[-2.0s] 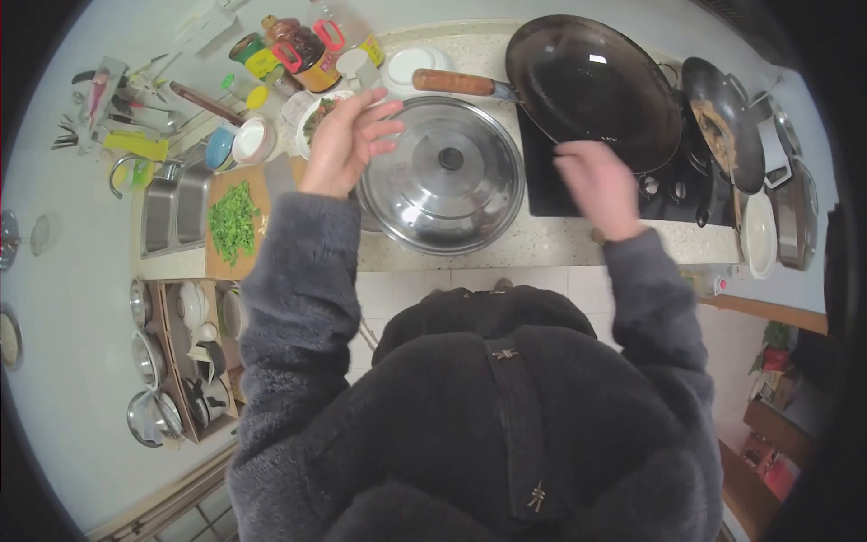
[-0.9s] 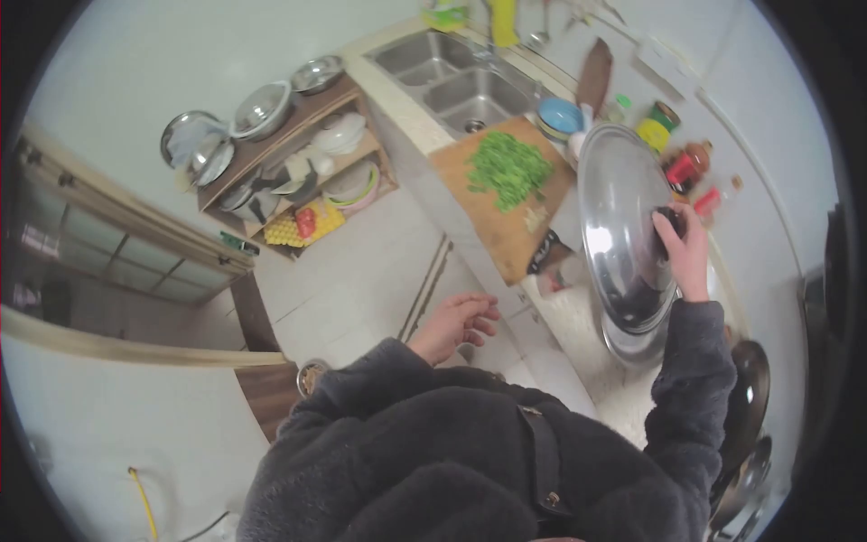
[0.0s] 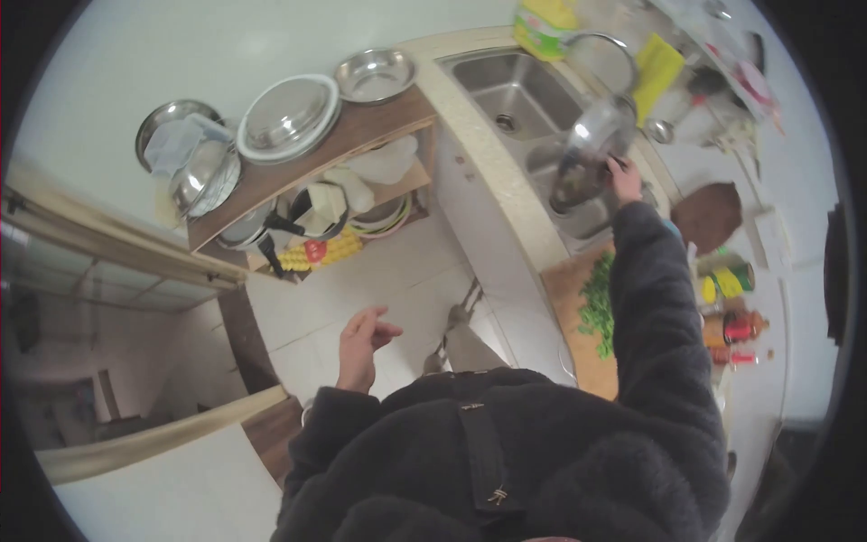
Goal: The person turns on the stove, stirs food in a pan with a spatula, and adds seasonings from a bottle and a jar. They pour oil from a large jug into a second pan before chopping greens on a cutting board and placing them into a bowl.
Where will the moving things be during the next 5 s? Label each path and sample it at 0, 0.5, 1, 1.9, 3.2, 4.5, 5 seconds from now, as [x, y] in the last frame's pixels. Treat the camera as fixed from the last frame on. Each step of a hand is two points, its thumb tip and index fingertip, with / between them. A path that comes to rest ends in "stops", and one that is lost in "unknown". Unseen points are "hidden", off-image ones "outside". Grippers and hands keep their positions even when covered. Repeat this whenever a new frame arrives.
steel pot lid with black knob: [593, 152] [575, 188] stops
shallow flat-bottomed steel basin: [287, 115] [287, 115] [287, 115] [272, 56] outside [647, 443] [647, 443]
deep steel mixing bowl: [663, 443] [663, 443] [663, 443] [663, 443] [666, 438] [574, 72] [542, 53]
left hand: [367, 306]/[380, 315] [343, 182]/[344, 187] [295, 147]/[304, 142] [278, 85]/[292, 88] [636, 463]/[631, 447] [561, 127]/[578, 127] [546, 104]/[561, 99]
right hand: [608, 160]/[611, 162] [585, 184]/[591, 184] [567, 197]/[576, 197] [515, 327]/[519, 321] outside [588, 481]/[583, 480] [587, 468]/[578, 473]

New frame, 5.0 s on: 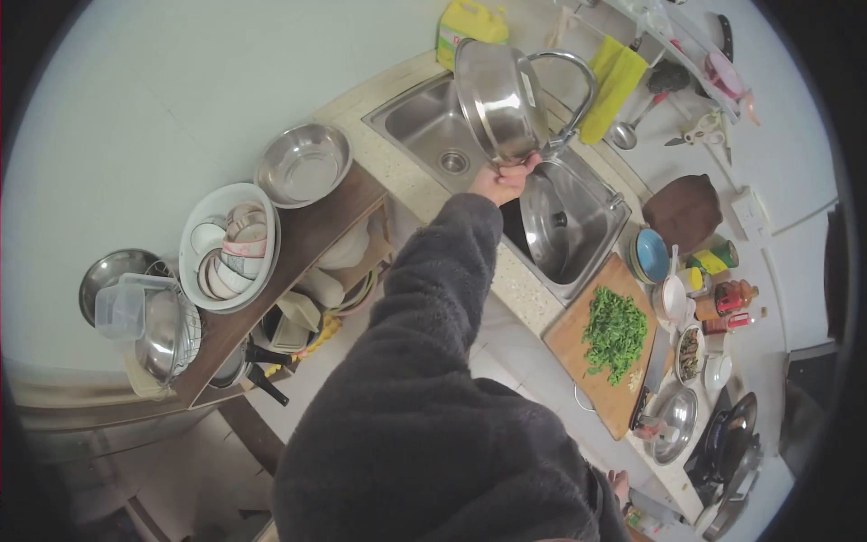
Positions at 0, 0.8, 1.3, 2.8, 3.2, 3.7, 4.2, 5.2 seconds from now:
deep steel mixing bowl: [500, 102] [355, 176] [325, 171] stops
seasoning jar with flip lid: [719, 345] [719, 345] [719, 345] [719, 345] [719, 345] [719, 345] [719, 345] [739, 427]
left hand: [516, 163]/[531, 154] [384, 167]/[373, 130] [531, 277]/[531, 276] [646, 404]/[645, 401] [643, 423]/[641, 418] [675, 379]/[669, 373] [721, 363]/[714, 356] [726, 437]/[724, 439]
right hand: [627, 473]/[620, 476] [608, 474]/[606, 472] [614, 489]/[612, 484] [682, 480]/[678, 476] [683, 472]/[681, 467] [688, 464]/[685, 460] [688, 492]/[685, 489] [721, 480]/[721, 476]

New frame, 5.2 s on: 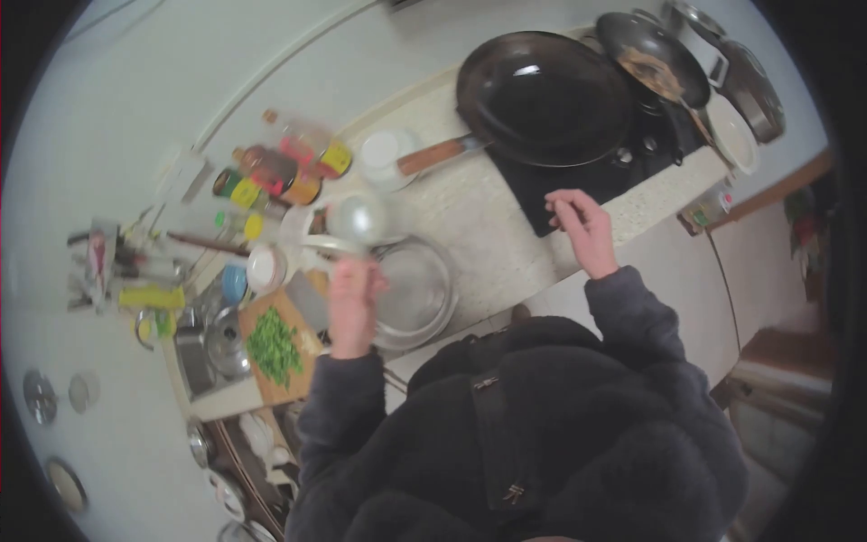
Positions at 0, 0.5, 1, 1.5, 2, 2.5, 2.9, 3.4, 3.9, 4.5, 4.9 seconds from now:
seasoning jar with flip lid: [356, 221] [459, 313] [473, 316] [526, 229] [529, 177] [518, 194] [539, 203] [539, 210] [537, 200] [472, 221] [304, 195]
small white seasoning spoon: hidden hidden hidden hidden [573, 109] [575, 86] [571, 122] [561, 182] [570, 102] [486, 206] hidden
left hand: [360, 264]/[365, 267] [448, 353]/[452, 352] [477, 343]/[469, 353] [508, 247]/[502, 267] [525, 192]/[529, 215] [509, 208]/[519, 231] [530, 220]/[525, 237] [520, 221]/[528, 243] [522, 211]/[531, 231] [457, 244]/[460, 261] [292, 203]/[308, 215]
right hand: [558, 203]/[547, 202] [474, 340]/[479, 328] [505, 310]/[517, 320] [558, 218]/[577, 229] [597, 105]/[609, 127] [584, 88]/[598, 100] [568, 181]/[583, 191] [581, 166]/[602, 184] [585, 96]/[600, 111] [493, 198]/[525, 185] [459, 239]/[478, 256]

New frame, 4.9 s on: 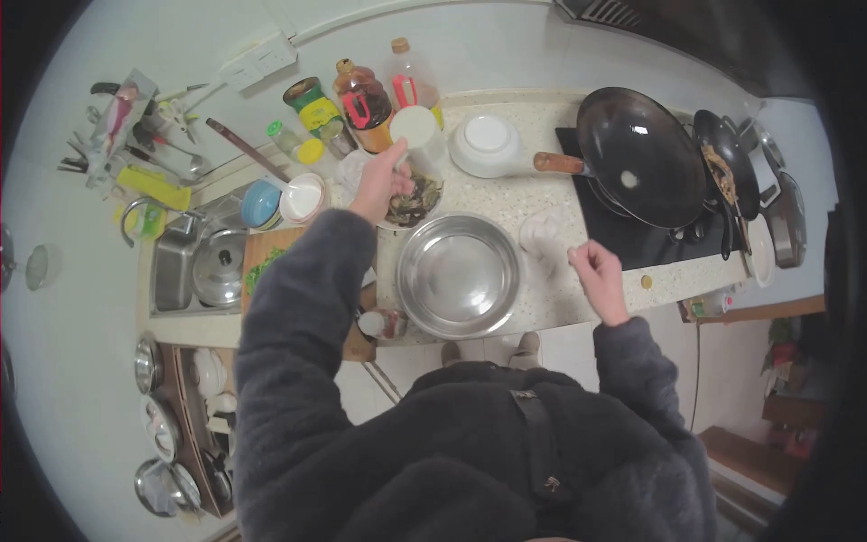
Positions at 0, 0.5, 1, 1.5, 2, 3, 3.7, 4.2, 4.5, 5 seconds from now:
cleaver with black handle: [359, 269] [359, 269] [359, 269] [359, 269] [347, 266] [361, 337] [332, 332] [555, 240] [660, 225] [677, 178]
pile of chopped garlic: [327, 297] [327, 297] [327, 297] [327, 297] [327, 297] [329, 297] [319, 301] [549, 193] [653, 217] [615, 192]
left hand: [405, 141]/[412, 162] [396, 133]/[388, 149] [411, 128]/[410, 145] [339, 187]/[336, 201] [367, 325]/[350, 331] [307, 311]/[317, 294] [297, 295]/[307, 286] [268, 281]/[274, 275] [280, 299]/[285, 293] [279, 309]/[284, 303]
right hand: [573, 249]/[584, 271] [511, 242]/[515, 251] [517, 253]/[520, 263] [494, 321]/[500, 329] [353, 385]/[349, 380] [349, 376]/[352, 384] [329, 362]/[330, 372] [526, 311]/[487, 344] [654, 244]/[648, 250] [661, 208]/[667, 219]

